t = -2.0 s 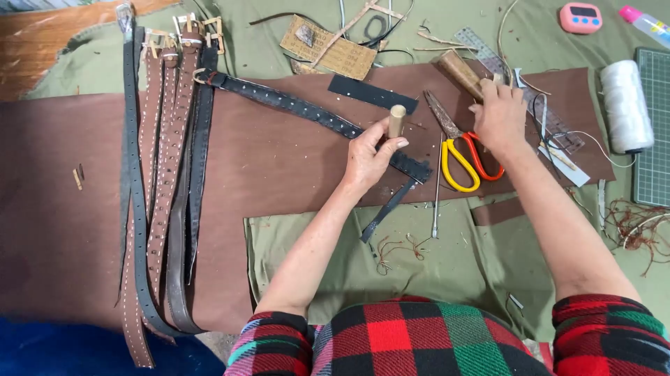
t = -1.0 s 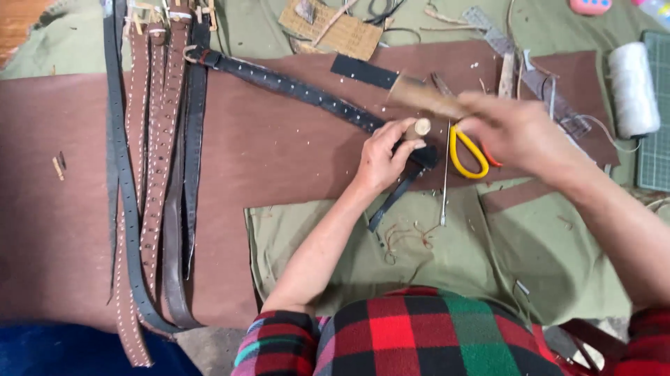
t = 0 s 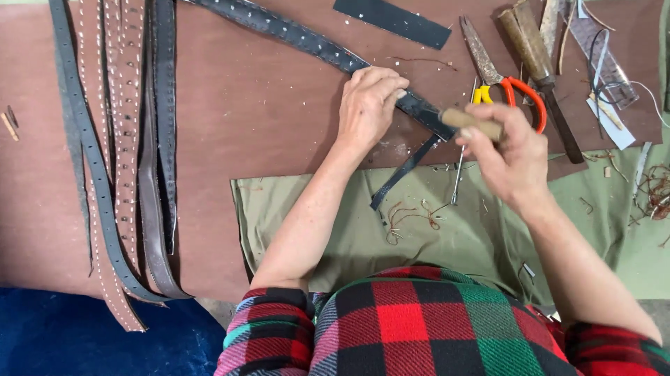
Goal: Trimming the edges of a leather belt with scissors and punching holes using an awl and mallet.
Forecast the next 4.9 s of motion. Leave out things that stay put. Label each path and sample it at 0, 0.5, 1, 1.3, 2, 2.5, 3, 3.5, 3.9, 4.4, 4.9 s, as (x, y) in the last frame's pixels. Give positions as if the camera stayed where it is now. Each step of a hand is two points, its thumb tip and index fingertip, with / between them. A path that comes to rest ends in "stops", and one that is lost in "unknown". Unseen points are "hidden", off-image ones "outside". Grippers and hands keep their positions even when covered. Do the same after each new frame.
black leather belt with punched holes and buckle: (309, 42) (322, 47) (313, 43) (316, 45) (309, 41) (309, 41) (316, 41) (302, 38) (308, 41) stops
awl with pale wooden handle: (468, 122) (449, 151) (486, 118) (493, 134) (483, 128) (472, 117) (449, 101) (427, 86) (429, 91) (428, 82) (433, 92)
brown wooden mallet tool: (539, 65) (539, 65) (539, 65) (539, 65) (539, 65) (539, 65) (539, 65) (535, 44) (453, 75) (544, 2) (535, 38)
left hand: (399, 90)/(406, 83) (405, 98)/(408, 87) (406, 98)/(407, 87) (405, 98)/(407, 87) (406, 98)/(408, 87) (404, 98)/(408, 86) (435, 113)/(434, 81) (436, 102)/(432, 81) (436, 105)/(431, 91) (438, 103)/(433, 78) (433, 107)/(430, 80)
right hand: (465, 131)/(471, 112) (460, 173)/(449, 154) (488, 122)/(501, 108) (490, 148)/(498, 139) (481, 138)/(492, 123) (467, 127)/(473, 106) (421, 102)/(432, 88) (529, 69)/(549, 48) (505, 108)/(493, 91) (547, 55)/(543, 45) (416, 112)/(429, 70)

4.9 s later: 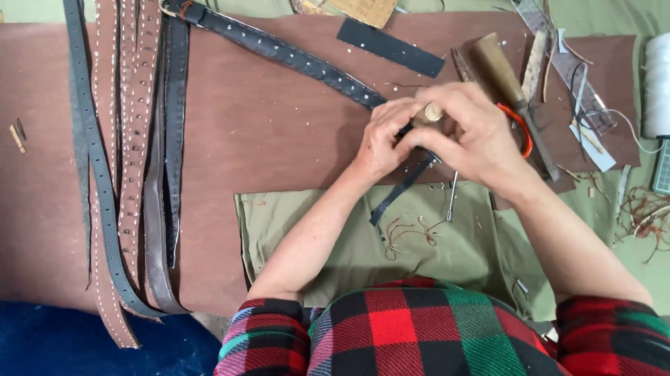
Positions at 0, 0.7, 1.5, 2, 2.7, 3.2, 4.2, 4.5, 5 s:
awl with pale wooden handle: (428, 116) (426, 161) (480, 129) (479, 136) (471, 136) (473, 129) (426, 112) (429, 114) (432, 116)
brown wooden mallet tool: (508, 86) (508, 86) (508, 86) (508, 86) (508, 86) (508, 86) (531, 63) (517, 53) (563, 68)
left hand: (428, 130)/(425, 105) (404, 115)/(404, 113) (404, 116)/(402, 113) (403, 117)/(402, 113) (404, 116)/(402, 113) (403, 117)/(401, 112) (433, 125)/(427, 105) stops
right hand: (413, 134)/(425, 97) (439, 190)/(419, 187) (486, 128)/(486, 121) (474, 141)/(486, 132) (467, 140)/(478, 132) (470, 130)/(481, 124) (523, 82)/(547, 68) (520, 83)/(537, 49) (519, 123)/(525, 82)

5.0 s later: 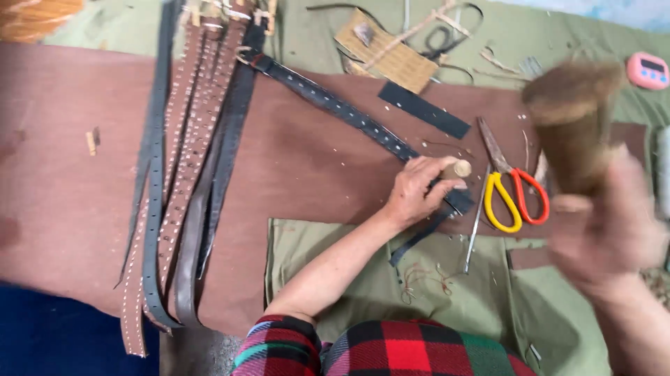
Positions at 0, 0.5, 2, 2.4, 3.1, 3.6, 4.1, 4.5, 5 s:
awl with pale wooden handle: (456, 170) (453, 169) (491, 206) (485, 212) (503, 197) (501, 197) (482, 174) (456, 173) (454, 165)
brown wooden mallet tool: (576, 146) (497, 155) (512, 137) (512, 137) (512, 137) (512, 137) (512, 137) (512, 137) (518, 139)
left hand: (457, 181)/(456, 162) (457, 181)/(452, 164) (429, 168)/(431, 166) (429, 168)/(431, 166) (429, 167)/(431, 165) (428, 167)/(431, 165) (438, 176)/(447, 157) (451, 181)/(454, 167) (455, 181)/(451, 163)
right hand: (537, 186)/(543, 153) (515, 187)/(525, 154) (482, 209)/(488, 196) (471, 217)/(479, 206) (494, 197)/(500, 189) (492, 195)/(498, 188) (456, 174)/(467, 163) (469, 178)/(482, 148) (512, 159)/(525, 133)

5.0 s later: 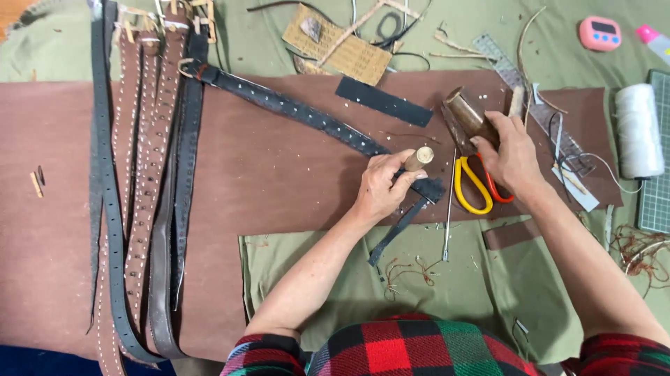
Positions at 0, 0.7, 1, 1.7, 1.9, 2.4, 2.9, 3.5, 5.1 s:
black leather belt with punched holes and buckle: (316, 120) (313, 124) (306, 122) (337, 125) (333, 129) (315, 134) (311, 143) (324, 144) (313, 149)
awl with pale wooden handle: (419, 159) (419, 160) (419, 151) (483, 143) (470, 149) (415, 224) (433, 223) (441, 185) (445, 191)
brown wooden mallet tool: (477, 123) (451, 143) (492, 128) (501, 144) stops
left hand: (421, 175)/(415, 157) (417, 170)/(421, 155) (418, 168)/(417, 153) (385, 158)/(373, 154) (391, 170)/(379, 168) (378, 165)/(382, 171) (358, 171)/(372, 165) (357, 166)/(369, 155) (329, 170)/(368, 151)
right hand: (477, 142)/(485, 116) (471, 172)/(475, 131) (485, 150)/(499, 121) (461, 145)/(465, 140) (450, 155)/(449, 147) (417, 224)/(418, 216) (409, 222)/(419, 218) (424, 191)/(438, 174) unknown

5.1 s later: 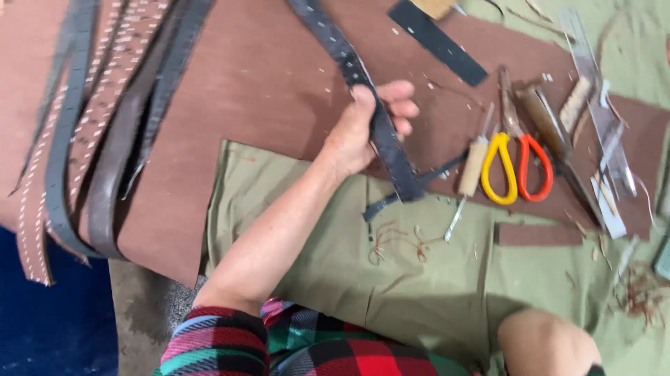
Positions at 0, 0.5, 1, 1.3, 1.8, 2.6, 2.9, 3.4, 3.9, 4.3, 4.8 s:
black leather belt with punched holes and buckle: (345, 57) (350, 70) (349, 60) (346, 56) (353, 57) (365, 52) (349, 52) (356, 65) (367, 64) (372, 67) (375, 68)
scissors with yellow and red handles: (512, 132) (516, 137) (526, 137) (507, 138) (442, 116) (438, 108) (468, 113) (449, 123) (474, 109) (460, 187) (450, 194)
left hand: (358, 87)/(408, 85) (361, 77)/(415, 86) (368, 79)/(418, 87) (368, 97)/(417, 81) (386, 135)/(441, 128) (394, 138)/(432, 144) (382, 95)/(425, 94) (381, 92)/(420, 94) (414, 126)/(428, 115) (413, 126)/(419, 125) (410, 123)/(415, 119)

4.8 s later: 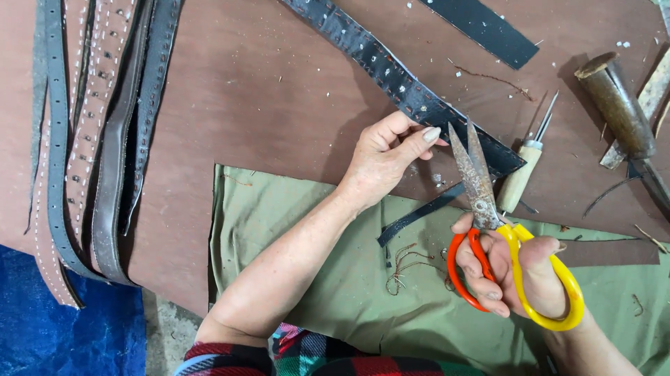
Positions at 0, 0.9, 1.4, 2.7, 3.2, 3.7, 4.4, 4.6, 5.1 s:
black leather belt with punched holes and buckle: (385, 69) (382, 71) (383, 68) (371, 76) (367, 73) (370, 75) (377, 73) (379, 75) (389, 75)
scissors with yellow and red handles: (486, 215) (483, 217) (484, 215) (470, 208) (455, 209) (484, 207) (481, 211) (478, 211) (474, 210)
left hand: (433, 133)/(440, 126) (435, 134)/(436, 133) (438, 135)/(439, 127) (432, 128)/(432, 114) (420, 118)/(428, 120) (423, 128)/(426, 141) (425, 126)/(427, 141) (421, 123)/(422, 143) (412, 119)/(421, 133)
right hand: (557, 243)/(457, 233) (552, 240)/(456, 234) (553, 236)/(457, 232) (506, 219)/(440, 225) (474, 209)/(424, 236) (467, 227)/(471, 224) (462, 226)/(460, 229) (467, 227)/(456, 232) (485, 224)/(456, 237)

